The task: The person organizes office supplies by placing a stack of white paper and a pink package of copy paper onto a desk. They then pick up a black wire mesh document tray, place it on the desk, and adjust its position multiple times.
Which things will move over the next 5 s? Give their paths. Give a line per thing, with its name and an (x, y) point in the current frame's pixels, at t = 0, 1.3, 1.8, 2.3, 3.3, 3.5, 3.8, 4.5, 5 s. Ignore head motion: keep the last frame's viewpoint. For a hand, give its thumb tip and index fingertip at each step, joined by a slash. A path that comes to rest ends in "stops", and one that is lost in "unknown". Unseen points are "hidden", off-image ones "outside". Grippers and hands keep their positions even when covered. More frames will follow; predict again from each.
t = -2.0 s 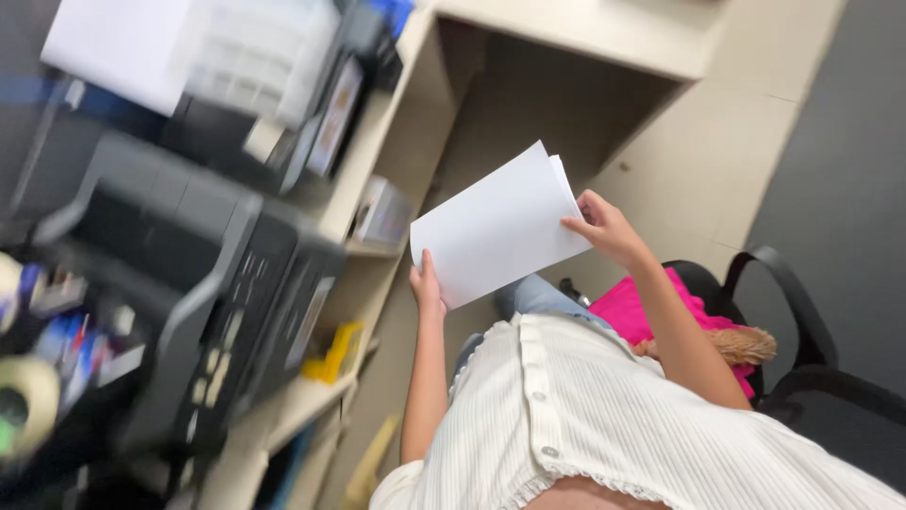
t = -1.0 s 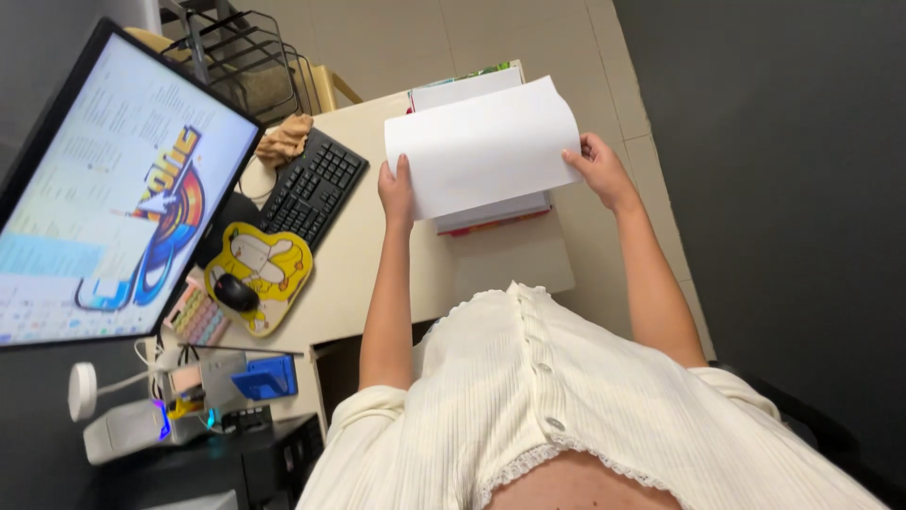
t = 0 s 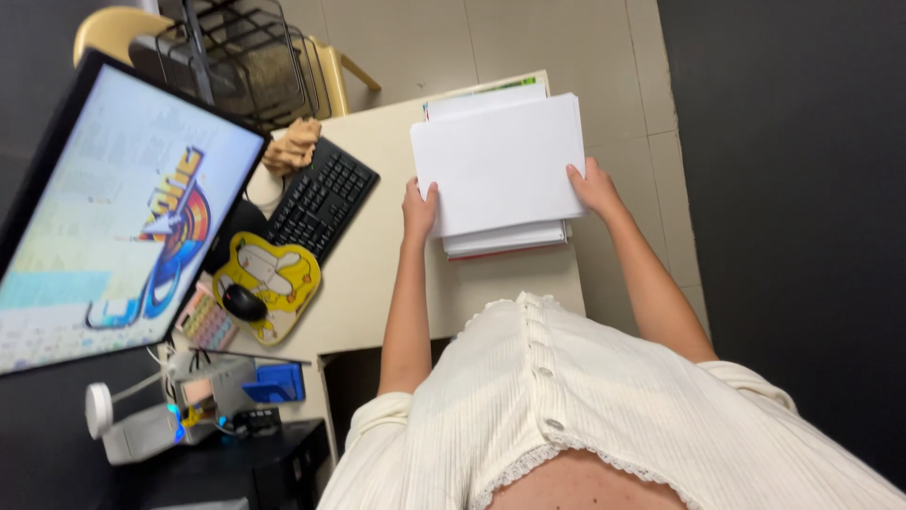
stack of white paper: (498, 166) (518, 189) stops
left hand: (433, 184)/(421, 181) outside outside outside outside outside outside outside outside
right hand: (568, 168)/(582, 166) outside outside outside outside outside outside outside outside

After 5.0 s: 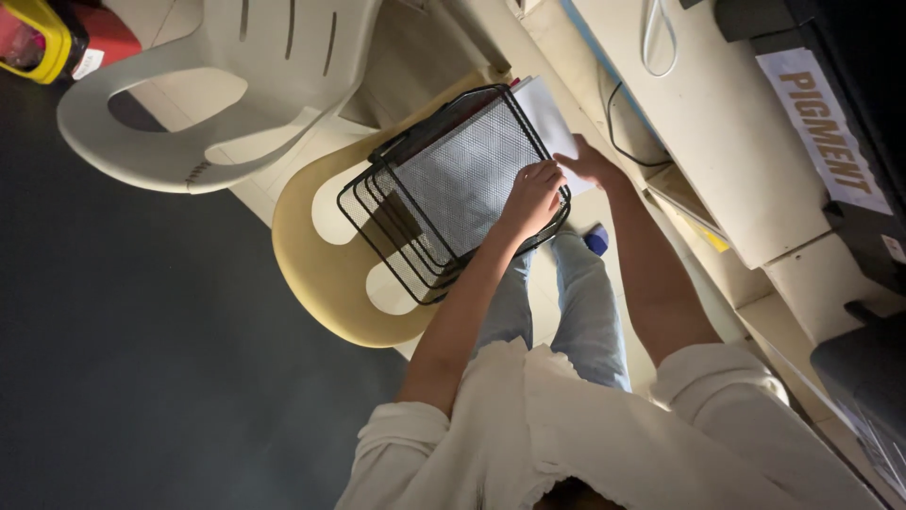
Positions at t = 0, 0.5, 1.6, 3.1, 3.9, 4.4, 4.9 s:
stack of white paper: (495, 163) (489, 165) (600, 185) outside outside outside outside
left hand: (556, 195)/(562, 181) (557, 198)/(565, 183) (577, 186)/(574, 164) outside outside outside outside
right hand: (551, 158)/(573, 135) (547, 153)/(562, 140) (624, 225)/(645, 210) outside outside outside outside

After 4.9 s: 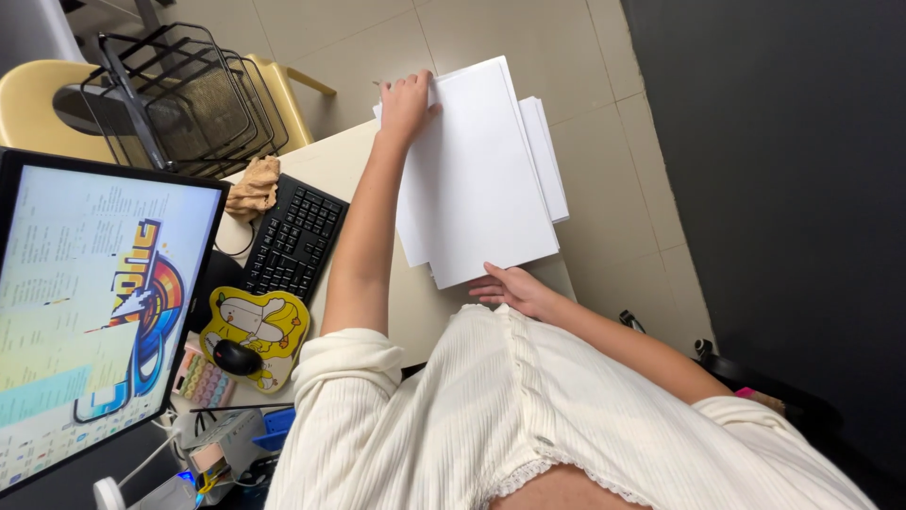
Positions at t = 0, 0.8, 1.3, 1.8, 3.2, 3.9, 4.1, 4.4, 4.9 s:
left hand: (439, 109)/(427, 83) (388, 290)/(376, 276) (353, 488)/(337, 483) outside outside outside outside outside outside
right hand: (487, 264)/(476, 278) (409, 282)/(405, 292) (358, 459)/(357, 457) outside outside outside outside outside outside

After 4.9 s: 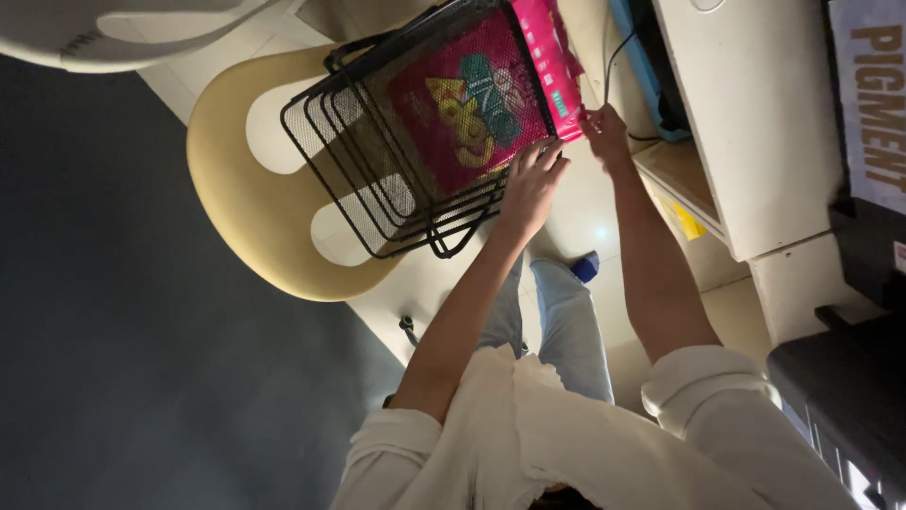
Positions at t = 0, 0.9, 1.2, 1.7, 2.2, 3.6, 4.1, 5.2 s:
pink copy paper package: (484, 96) (545, 82) (551, 98) (563, 119) (582, 131) (752, 504) outside outside
black wire mesh document tray: (419, 127) (419, 127) (425, 141) (416, 161) (416, 165) (463, 132) stops
left hand: (548, 178)/(562, 160) (551, 179)/(564, 159) (552, 193)/(566, 177) (535, 221)/(547, 214) (534, 238)/(544, 234) (681, 408)/(682, 399) outside outside
right hand: (579, 120)/(591, 122) (600, 116)/(627, 96) (601, 148)/(630, 130) (603, 164)/(644, 146) (611, 166)/(659, 141) outside outside outside

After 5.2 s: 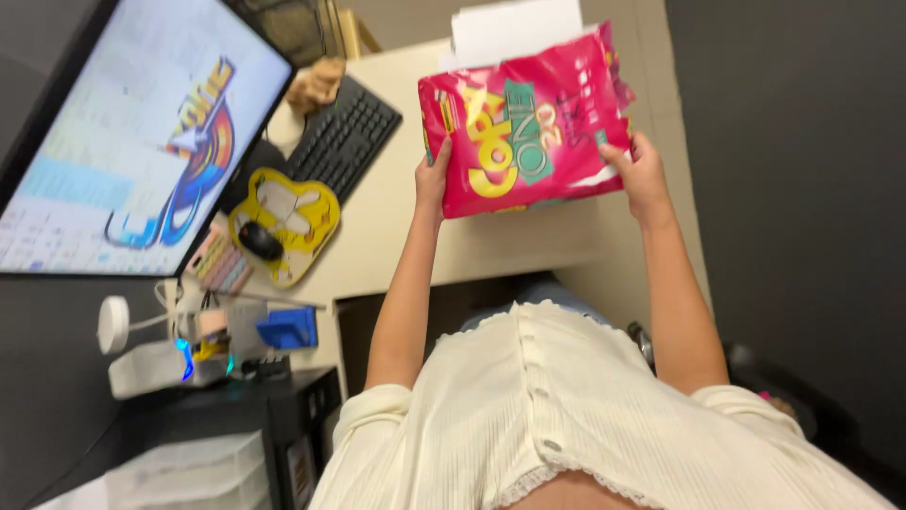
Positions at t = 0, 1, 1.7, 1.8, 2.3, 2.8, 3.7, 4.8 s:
pink copy paper package: (524, 127) (521, 77) (505, 113) (505, 113) hidden hidden hidden hidden
left hand: (444, 137)/(452, 138) (441, 122)/(419, 113) (379, 350)/(363, 341) (376, 412)/(359, 407) outside outside outside outside
right hand: (603, 146)/(608, 134) (564, 75)/(590, 77) (381, 352)/(354, 338) (375, 419)/(345, 407) outside outside outside outside

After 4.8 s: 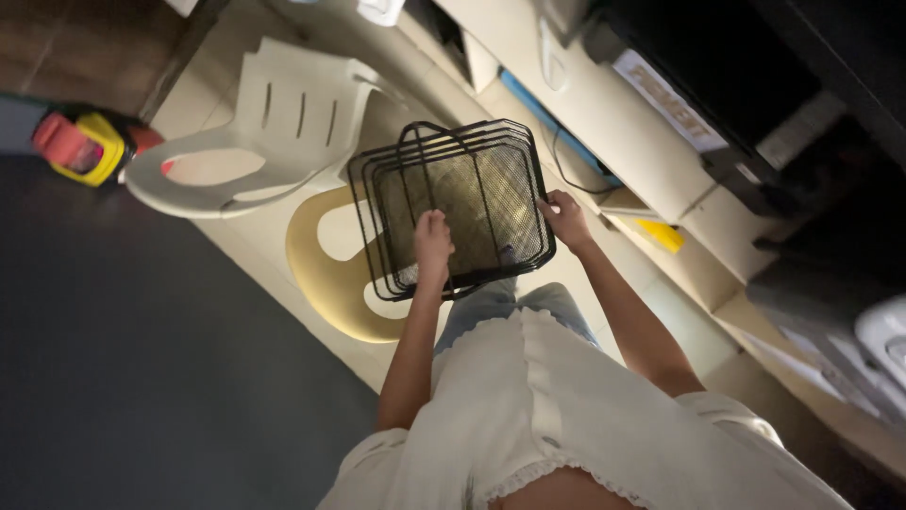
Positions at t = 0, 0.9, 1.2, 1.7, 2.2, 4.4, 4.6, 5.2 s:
black wire mesh document tray: (453, 210) (638, 350) (690, 423) outside outside outside stops
left hand: (438, 211)/(444, 221) (674, 398)/(661, 398) (735, 485)/(721, 475) outside outside unknown
right hand: (538, 202)/(544, 200) (726, 443)/(712, 437) outside outside outside outside outside outside

